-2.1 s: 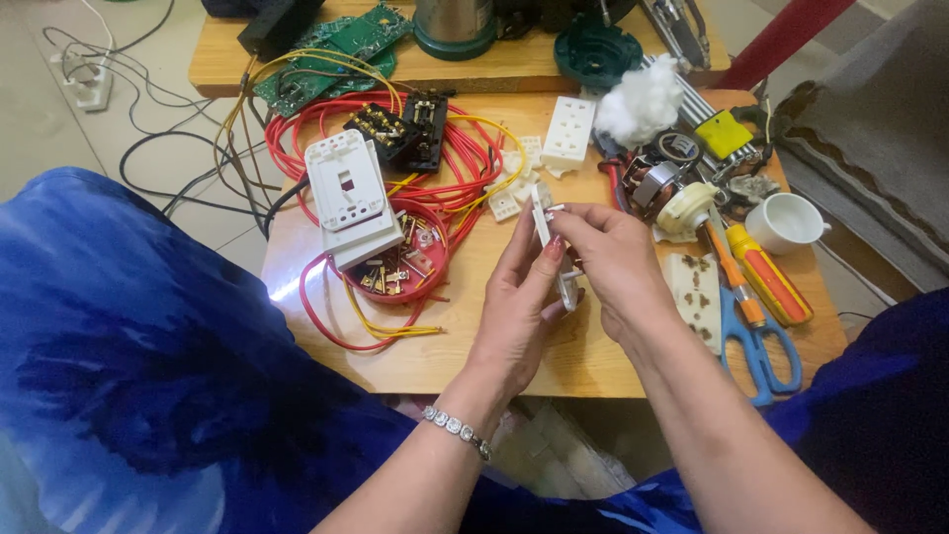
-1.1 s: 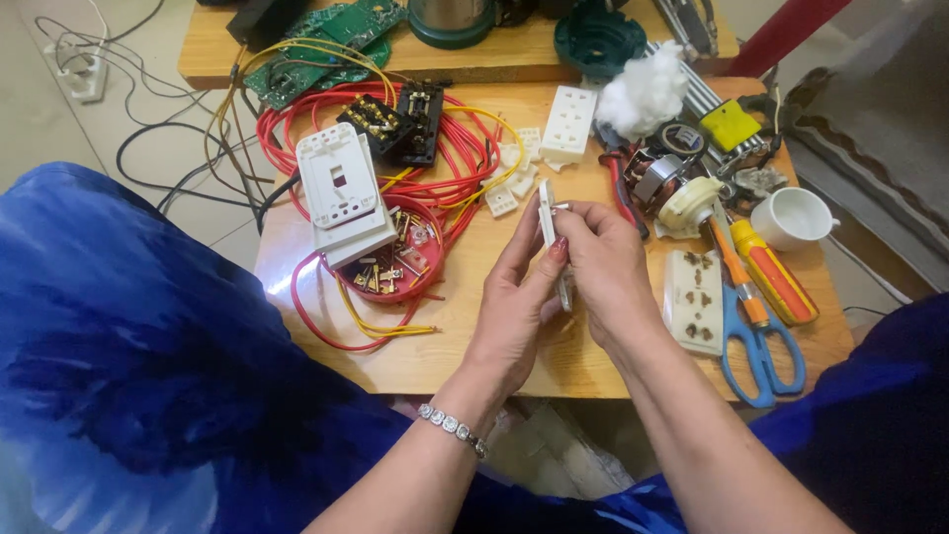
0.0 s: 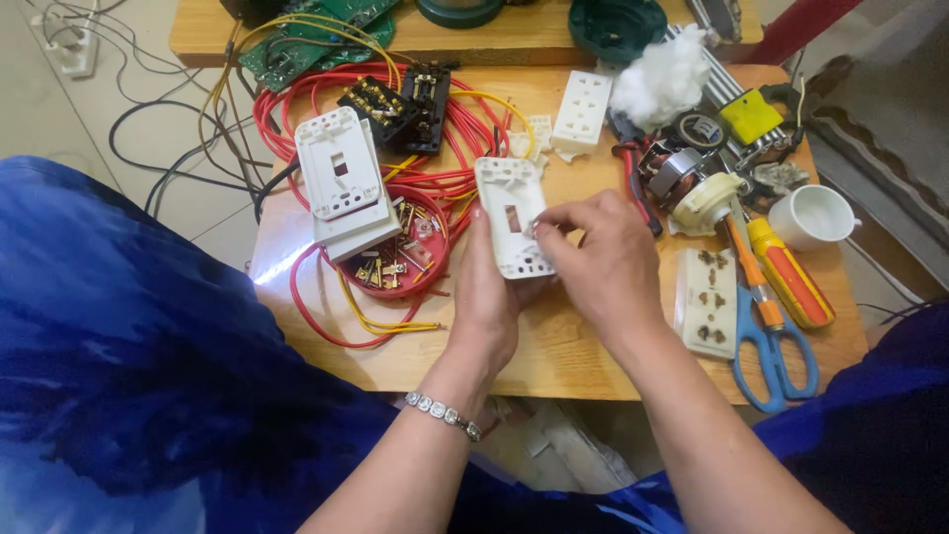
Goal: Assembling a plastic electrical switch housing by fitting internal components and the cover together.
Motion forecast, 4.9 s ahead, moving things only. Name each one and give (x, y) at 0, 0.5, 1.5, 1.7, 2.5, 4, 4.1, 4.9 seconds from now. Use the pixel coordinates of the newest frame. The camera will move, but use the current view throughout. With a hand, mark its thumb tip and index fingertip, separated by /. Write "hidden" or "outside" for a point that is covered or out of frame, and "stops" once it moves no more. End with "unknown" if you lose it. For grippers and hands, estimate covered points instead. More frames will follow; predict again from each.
white plastic switch plate: (515, 218) (503, 211) (527, 216) (536, 220) (545, 240) (527, 217) (524, 217) (493, 204)
small metal switch contact: (534, 225) (527, 237) (539, 211) (526, 217) hidden hidden hidden (553, 207)
left hand: (481, 199)/(513, 200) (466, 190)/(505, 195) (475, 199)/(532, 211) (490, 196)/(538, 212) (505, 207)/(538, 220) (493, 191)/(517, 195) (487, 187)/(509, 191) (446, 190)/(490, 197)
right hand: (542, 229)/(542, 223) (533, 235)/(531, 227) (547, 205)/(543, 205) (539, 216)/(537, 207) (534, 223)/(537, 216) (519, 251)/(515, 240) (515, 257)/(513, 251) (562, 207)/(562, 197)

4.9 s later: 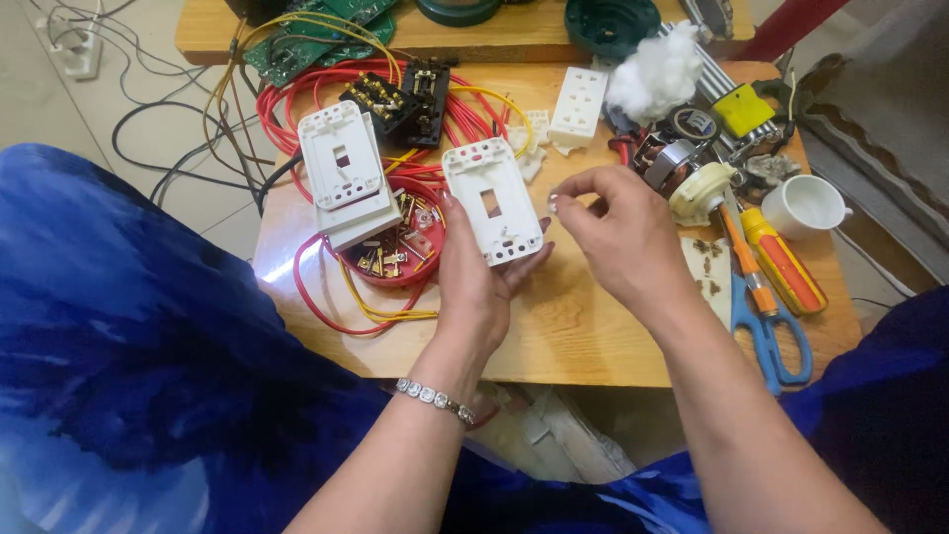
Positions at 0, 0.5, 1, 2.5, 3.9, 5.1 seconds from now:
white plastic switch plate: (492, 202) (505, 205) (508, 210) (550, 223) (541, 199) (545, 188)
small metal switch contact: (552, 205) (531, 225) (532, 234) (583, 171) (547, 181) (588, 167)
left hand: (446, 188)/(490, 196) (472, 188)/(510, 195) (481, 195)/(504, 197) (549, 241)/(546, 248) (563, 213)/(564, 199) (562, 199)/(559, 184)
right hand: (560, 204)/(560, 195) (540, 226)/(534, 216) (541, 236)/(537, 227) (592, 171)/(585, 160) (558, 177)/(555, 170) (596, 169)/(587, 151)

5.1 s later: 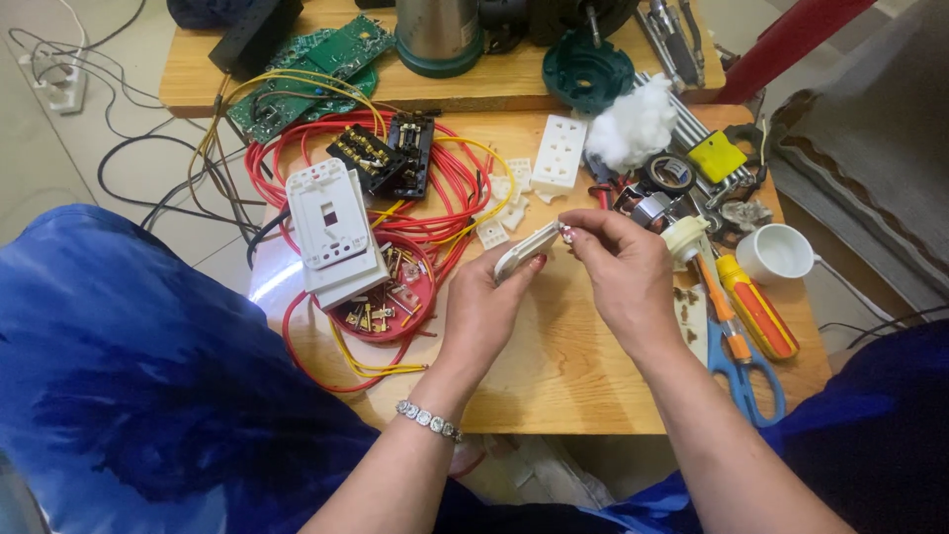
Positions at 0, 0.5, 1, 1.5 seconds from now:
small metal switch contact: (566, 233) (533, 246) (542, 239) (551, 232)
right hand: (574, 235)/(565, 218) (542, 247)/(530, 231) (549, 241)/(543, 230) (555, 233)/(553, 222)

